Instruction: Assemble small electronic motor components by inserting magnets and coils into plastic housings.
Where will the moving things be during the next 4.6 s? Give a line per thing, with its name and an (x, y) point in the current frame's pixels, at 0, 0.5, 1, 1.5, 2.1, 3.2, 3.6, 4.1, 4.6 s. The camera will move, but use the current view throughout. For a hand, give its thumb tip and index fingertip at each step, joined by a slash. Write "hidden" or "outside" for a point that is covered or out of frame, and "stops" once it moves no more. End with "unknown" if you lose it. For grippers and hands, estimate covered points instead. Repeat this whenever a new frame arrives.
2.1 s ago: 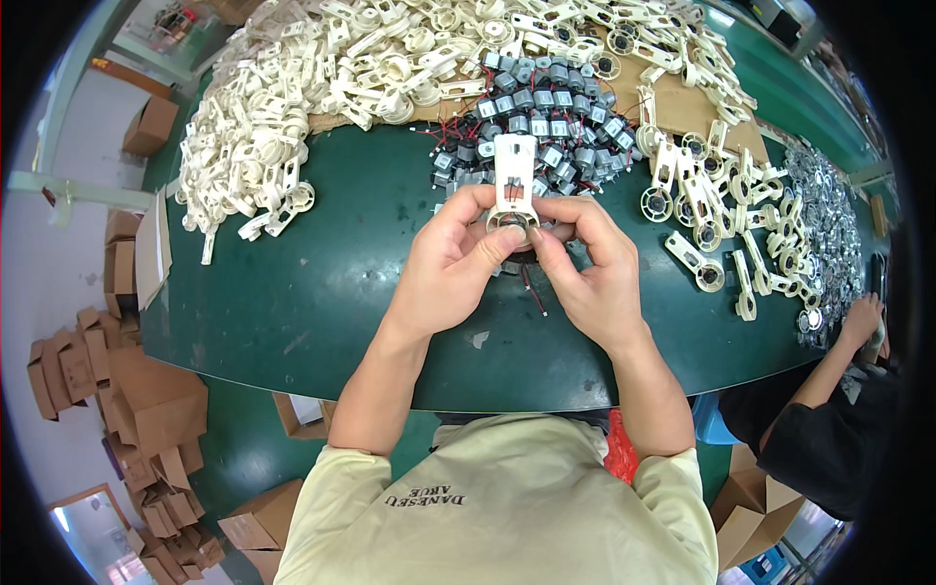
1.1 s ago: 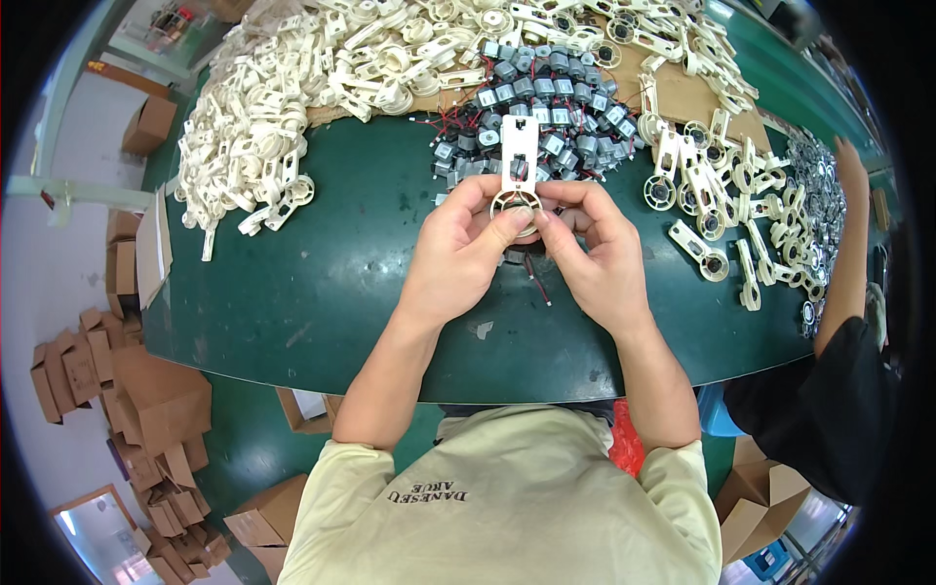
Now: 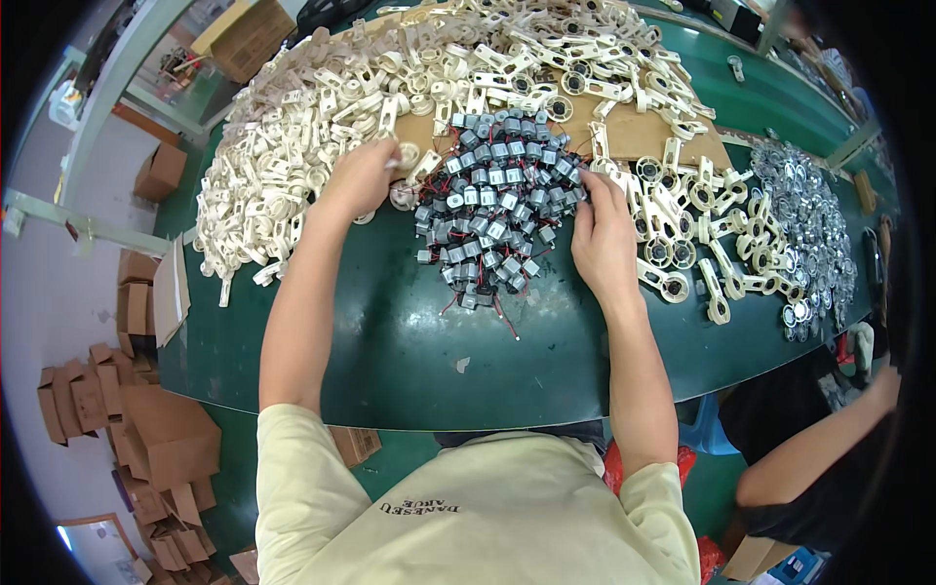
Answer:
cream plastic housing: hidden hidden (358, 194) (426, 228) (468, 232) (468, 233) (459, 227) (470, 229) (492, 234)
small grey wired motor: hidden hidden hidden (588, 217) (538, 243) (520, 268) (527, 263) (514, 290) (503, 293)
left hand: (394, 169)/(395, 155) (396, 148)/(388, 137) (370, 177)/(374, 178) (408, 237)/(438, 230) (440, 248)/(472, 231) (442, 250)/(477, 233) (435, 248)/(469, 233) (445, 251)/(478, 233) (460, 262)/(486, 241)
right hand: (588, 202)/(588, 172) (572, 191)/(589, 178) (575, 201)/(594, 192) (563, 218)/(576, 188) (531, 264)/(528, 223) (521, 284)/(516, 250) (525, 280)/(519, 248) (511, 302)/(515, 270) (503, 302)/(503, 275)

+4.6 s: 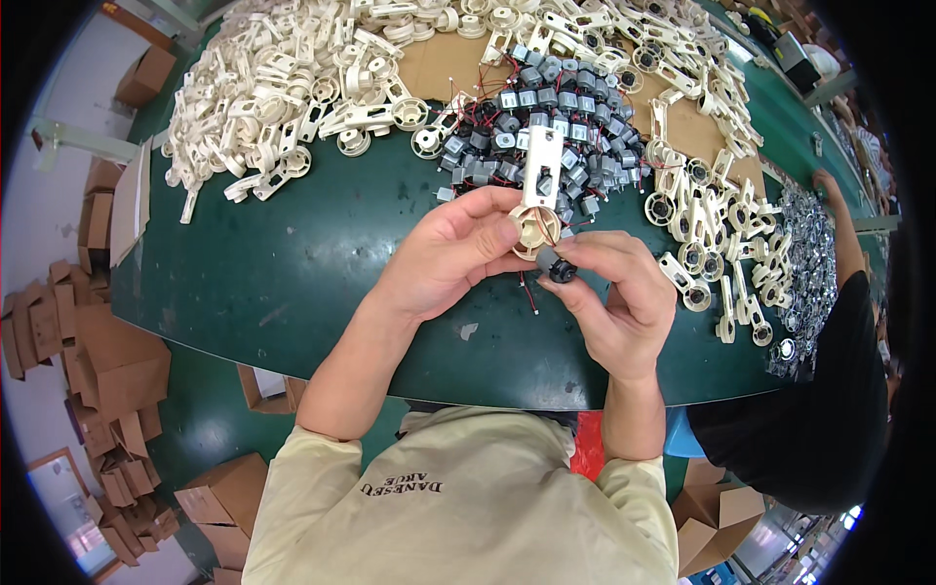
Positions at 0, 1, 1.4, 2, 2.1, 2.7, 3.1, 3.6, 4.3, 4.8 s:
cream plastic housing: (540, 190) (519, 188) (529, 189) (514, 198) (515, 195) (588, 165) (662, 134) stops
small grey wired motor: (557, 268) (527, 229) (521, 229) (507, 235) (507, 233) (579, 199) (660, 155) hidden hidden hidden
cream plastic housing: (437, 130) (437, 130) (437, 130) (437, 130) (437, 130) (437, 130) (428, 140) (401, 146) (428, 142) (502, 167)
small grey wired motor: hidden hidden hidden hidden hidden hidden hidden hidden (637, 162) (607, 203)
left hand: (504, 215)/(532, 197) (526, 241)/(531, 201) (523, 240)/(532, 202) (509, 227)/(523, 208) (511, 227)/(521, 207) (488, 202)/(490, 168) (429, 172)/(420, 148) (408, 146)/(403, 137) (457, 177)/(457, 146) (471, 190)/(508, 166)
right hand: (550, 276)/(566, 248) (545, 250)/(554, 203) (539, 250)/(551, 209) (530, 252)/(536, 214) (529, 251)/(536, 214) (613, 203)/(616, 186) (656, 193)/(665, 179) (636, 185)/(647, 165) (626, 166)/(636, 147) (604, 218)/(610, 183)

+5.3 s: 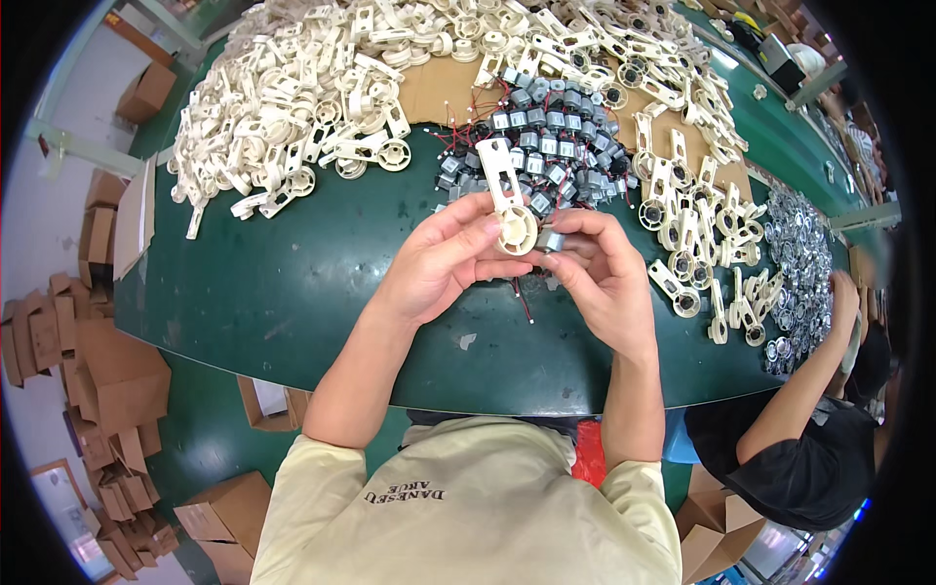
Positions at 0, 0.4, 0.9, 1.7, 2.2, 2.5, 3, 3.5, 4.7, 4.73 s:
cream plastic housing: (506, 196) (492, 178) (498, 178) (531, 207) (538, 213) (542, 216) (540, 210) (537, 202) (515, 210) (515, 212)
small grey wired motor: (550, 240) (545, 286) (543, 278) (559, 247) (550, 252) (557, 247) (541, 249) (534, 243) (510, 243) (510, 243)
left hand: (487, 216)/(517, 196) (465, 200)/(499, 184) (470, 202)/(499, 187) (508, 235)/(521, 217) (505, 230)/(534, 225) (513, 238)/(537, 228) (517, 243)/(538, 222) (526, 255)/(535, 221) (516, 255)/(522, 220) (516, 256)/(522, 221)
right hand: (549, 260)/(554, 218) (550, 303)/(542, 257) (548, 296)/(540, 254) (550, 267)/(566, 224) (548, 270)/(546, 231) (553, 263)/(555, 230) (544, 267)/(547, 233) (545, 261)/(543, 231) (539, 257)/(541, 225) (538, 258)/(540, 226)

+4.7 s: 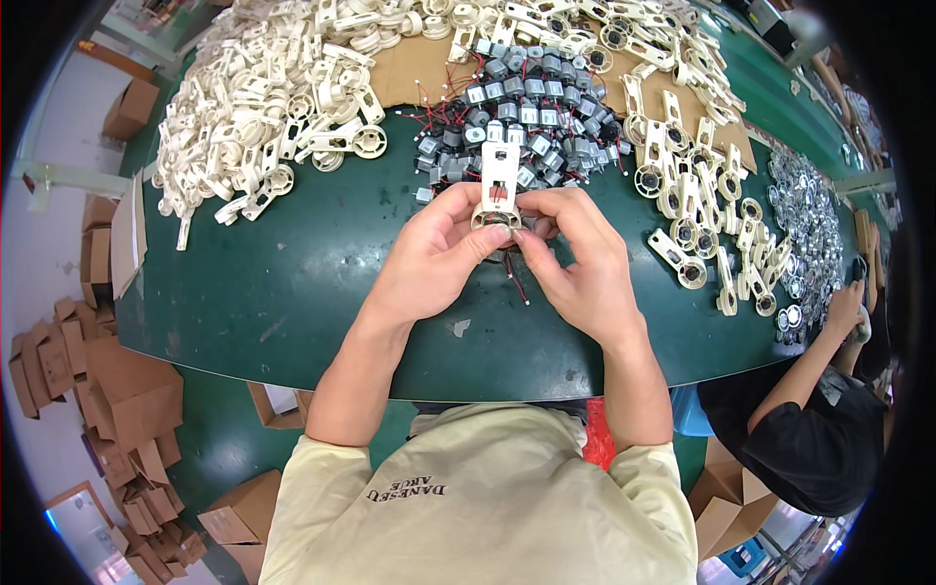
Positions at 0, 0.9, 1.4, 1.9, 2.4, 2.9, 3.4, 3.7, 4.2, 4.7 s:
cream plastic housing: (497, 189) (498, 187) (496, 187) (676, 135) hidden hidden hidden hidden hidden hidden
small grey wired motor: (496, 222) (500, 224) (495, 221) (662, 149) hidden hidden hidden hidden hidden hidden
cream plastic housing: (350, 142) (350, 142) (350, 142) (350, 142) (348, 137) (355, 136) (407, 165) (455, 159) (448, 176) (459, 169)
small grey wired motor: hidden hidden hidden hidden (597, 153) (592, 179) (533, 214) (536, 234) (510, 279) (514, 266)
left hand: (503, 235)/(507, 197) (503, 225)/(510, 198) (503, 218)/(507, 193) (362, 141)/(359, 126) (379, 146)/(358, 135) (373, 153)/(346, 138) (444, 180)/(454, 168) (450, 181)/(468, 184) (422, 173)/(473, 163) (426, 180)/(469, 159)
right hand: (526, 235)/(525, 202) (530, 221)/(528, 199) (523, 217)/(525, 198) (682, 156)/(678, 149) (589, 163)/(602, 143) (593, 182)/(587, 148) (545, 228)/(533, 187) (545, 244)/(534, 201) (519, 295)/(497, 257) (519, 282)/(496, 247)

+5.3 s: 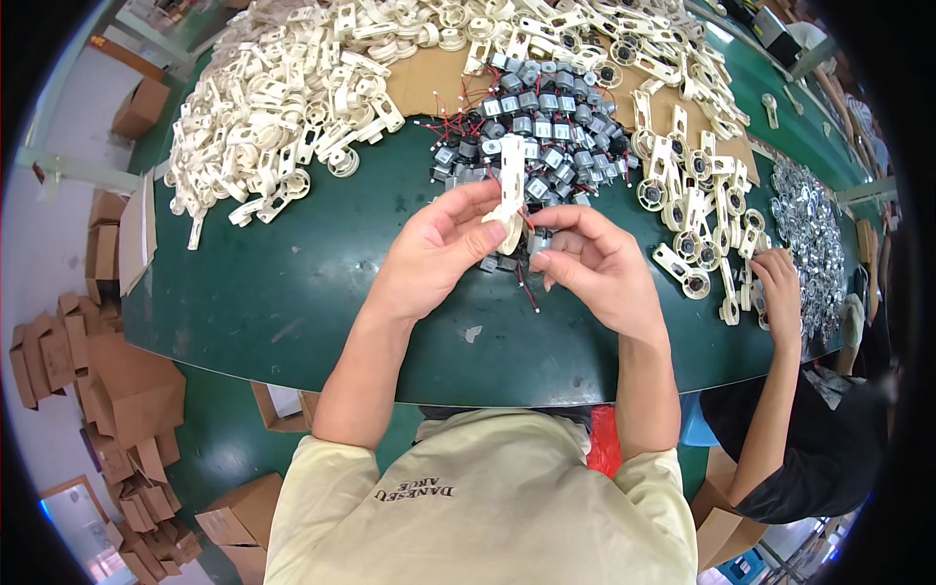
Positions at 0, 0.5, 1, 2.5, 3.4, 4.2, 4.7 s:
cream plastic housing: (509, 195) (516, 194) (522, 203) (507, 191) (496, 197) (537, 204) (673, 165)
small grey wired motor: (540, 244) (542, 234) (542, 233) (517, 228) (534, 220) (526, 236) hidden
left hand: (497, 224)/(502, 188) (504, 220)/(518, 202) (496, 218)/(526, 209) (515, 237)/(522, 199) (497, 223)/(502, 202) (520, 250)/(530, 188) (355, 167)/(345, 154)
right hand: (541, 262)/(533, 225) (544, 251)/(543, 204) (546, 248)/(537, 212) (533, 245)/(535, 213) (545, 236)/(549, 206) (540, 239)/(540, 218) (657, 174)/(664, 164)

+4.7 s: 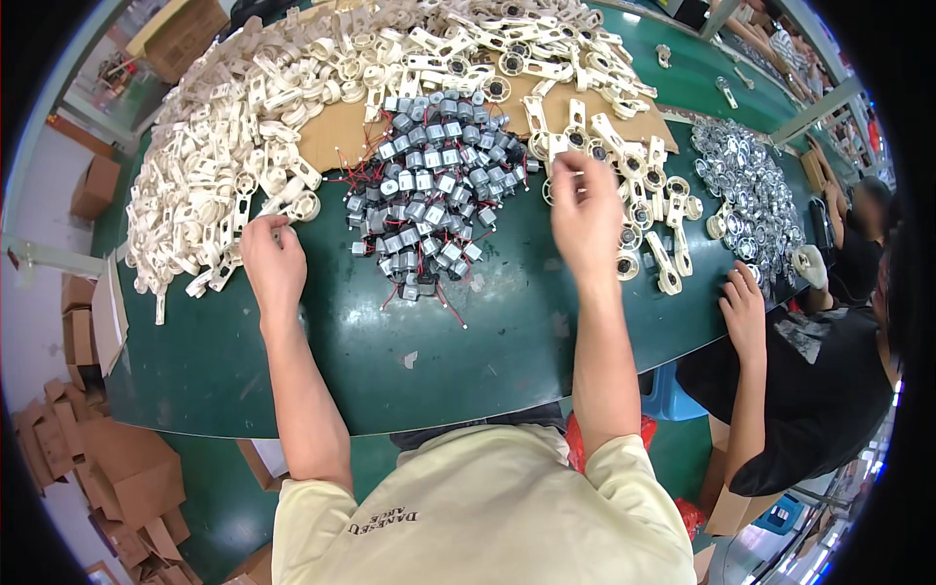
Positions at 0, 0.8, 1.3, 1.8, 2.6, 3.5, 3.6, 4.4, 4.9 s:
cream plastic housing: hidden (262, 212) (272, 219) (429, 242) (421, 222) (390, 217) (382, 215) (394, 221) (416, 225)
small grey wired motor: hidden hidden (531, 198) (513, 220) (478, 261) (457, 258) (450, 258) (443, 267) (455, 255)
left hand: (287, 227)/(277, 216) (282, 204)/(258, 223) (269, 229)/(270, 229) (404, 270)/(410, 236) (424, 263)/(417, 216) (387, 241)/(387, 217) (377, 238)/(377, 216) (381, 239)/(387, 223) (399, 241)/(412, 228)
right hand: (558, 171)/(565, 159) (553, 170)/(554, 159) (538, 169)/(529, 163) (431, 260)/(430, 254) (444, 255)/(458, 252) (448, 268)/(439, 246) (450, 268)/(437, 242) (451, 282)/(432, 257) (460, 271)/(444, 237)

